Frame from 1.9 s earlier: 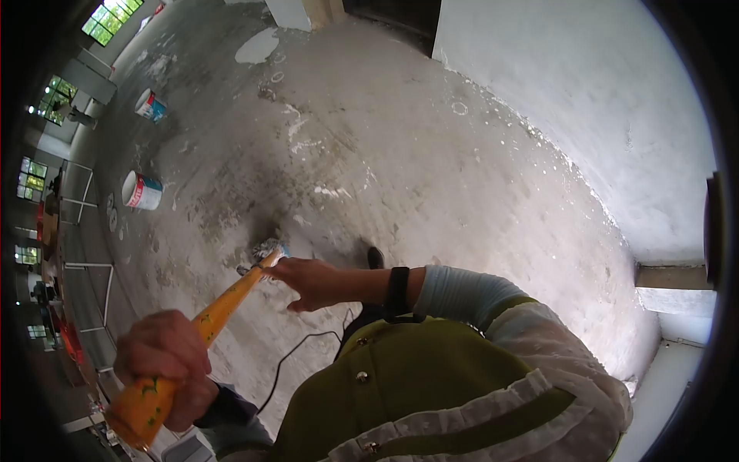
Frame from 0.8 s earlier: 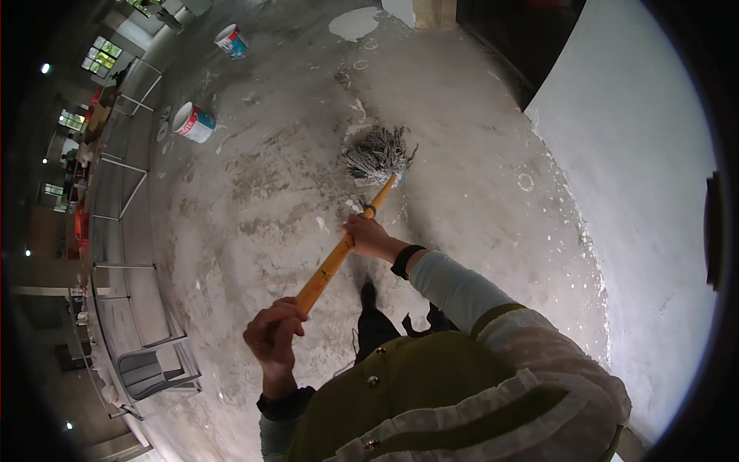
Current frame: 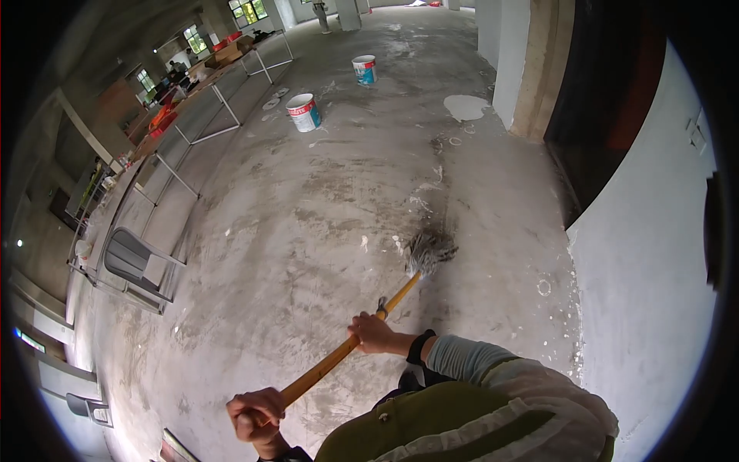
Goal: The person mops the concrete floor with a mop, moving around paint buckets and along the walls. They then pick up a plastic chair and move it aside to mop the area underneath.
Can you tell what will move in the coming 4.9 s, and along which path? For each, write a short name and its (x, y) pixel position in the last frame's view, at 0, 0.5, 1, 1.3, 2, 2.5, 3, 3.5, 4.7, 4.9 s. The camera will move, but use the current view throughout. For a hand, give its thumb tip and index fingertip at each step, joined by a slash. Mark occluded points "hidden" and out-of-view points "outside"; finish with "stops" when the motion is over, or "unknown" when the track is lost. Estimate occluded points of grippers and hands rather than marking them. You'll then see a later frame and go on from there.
string mop with yellow handle: (379, 316) (397, 375) (559, 332) (592, 350) outside outside (596, 438) outside outside outside
left hand: (251, 412)/(267, 408) outside (504, 372)/(507, 373) (575, 354)/(574, 357) unknown
right hand: (359, 342)/(357, 334) (374, 399)/(366, 394) (523, 348)/(520, 346) (562, 358)/(561, 356) outside outside (565, 439)/(564, 437) outside outside outside

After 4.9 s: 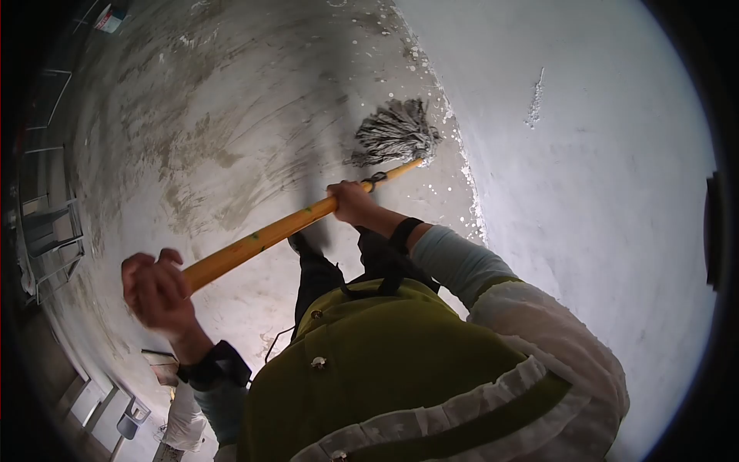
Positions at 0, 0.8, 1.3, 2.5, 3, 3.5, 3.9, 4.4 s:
string mop with yellow handle: (360, 191) (251, 334) (214, 421) (421, 357) (273, 438) (254, 460) (304, 453) (434, 413)
left hand: (143, 274)/(152, 263) (178, 457)/(183, 452) outside (341, 418)/(349, 415) outside outside outside (387, 460)/(389, 459)
right hand: (336, 208)/(331, 202) (258, 338)/(252, 335) (233, 412)/(230, 414) (410, 330)/(411, 327) (283, 421)/(281, 421) (269, 442)/(267, 444) (306, 437)/(303, 437) (425, 379)/(425, 377)

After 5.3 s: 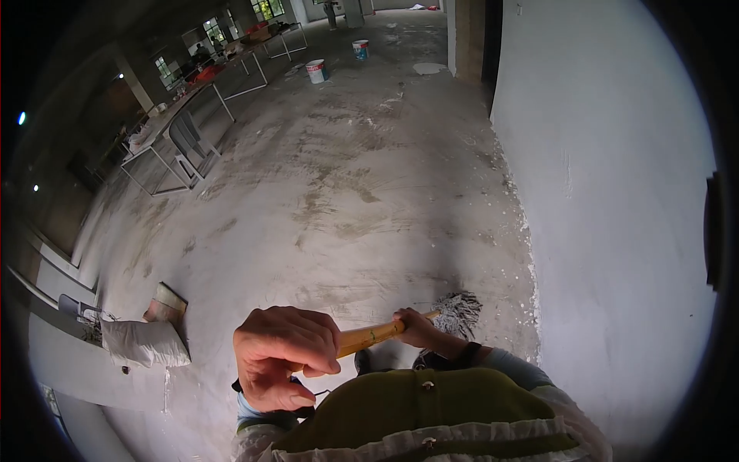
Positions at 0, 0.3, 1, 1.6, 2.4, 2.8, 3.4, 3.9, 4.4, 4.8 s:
string mop with yellow handle: (410, 322) (351, 326) (434, 333) (517, 375) (500, 354) (474, 386) (543, 410) (565, 410) (585, 393) (580, 406)
left hand: (320, 401)/(336, 366) (332, 362)/(327, 351) (278, 297)/(285, 293) (475, 317)/(474, 315) (461, 285)/(466, 284) (503, 289)/(505, 290) (572, 293)/(571, 303) (570, 363)/(573, 367) (604, 328)/(605, 331) (622, 316)/(621, 319)
right hand: (390, 336)/(396, 326) (349, 342)/(350, 331) (394, 343)/(390, 338) (481, 371)/(483, 368) (463, 354)/(468, 351) (444, 373)/(448, 373) (500, 393)/(503, 392) (536, 397)/(541, 395) (558, 378)/(561, 378) (567, 376)/(567, 377)

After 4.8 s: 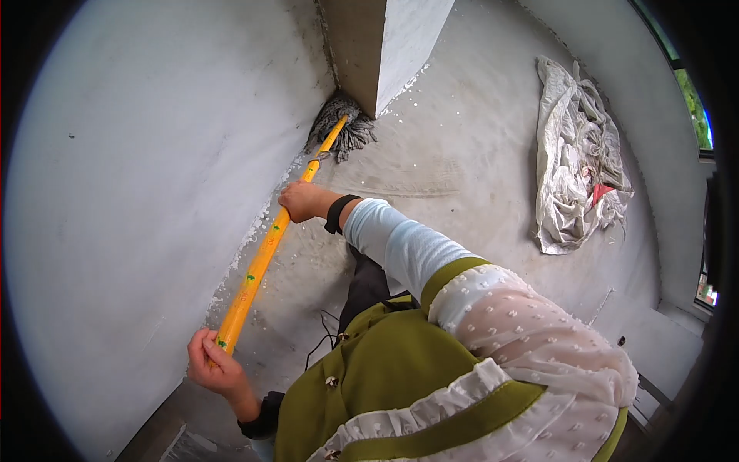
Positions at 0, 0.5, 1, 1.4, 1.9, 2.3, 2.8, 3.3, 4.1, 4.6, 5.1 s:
string mop with yellow handle: (306, 179) (476, 212) (552, 263) (519, 184) (424, 149) (516, 203) (533, 295) (406, 279) (329, 335) (487, 411) (501, 422)
left hand: (202, 342)/(202, 332) (307, 227)/(315, 218) (552, 219)/(550, 224) (457, 106)/(464, 126) (284, 268)/(305, 277) (450, 139)/(460, 150) (534, 232)/(531, 239) (187, 294)/(204, 302) (139, 439)/(136, 430) (489, 415)/(489, 412) (528, 428)/(528, 426)
right hand: (291, 215)/(290, 209) (423, 227)/(425, 223) (517, 265)/(520, 263) (462, 193)/(459, 188) (368, 182)/(365, 177) (451, 215)/(448, 210) (496, 297)/(496, 293) (364, 273)/(361, 266) (285, 330)/(283, 325) (464, 382)/(467, 379) (481, 390)/(487, 392)

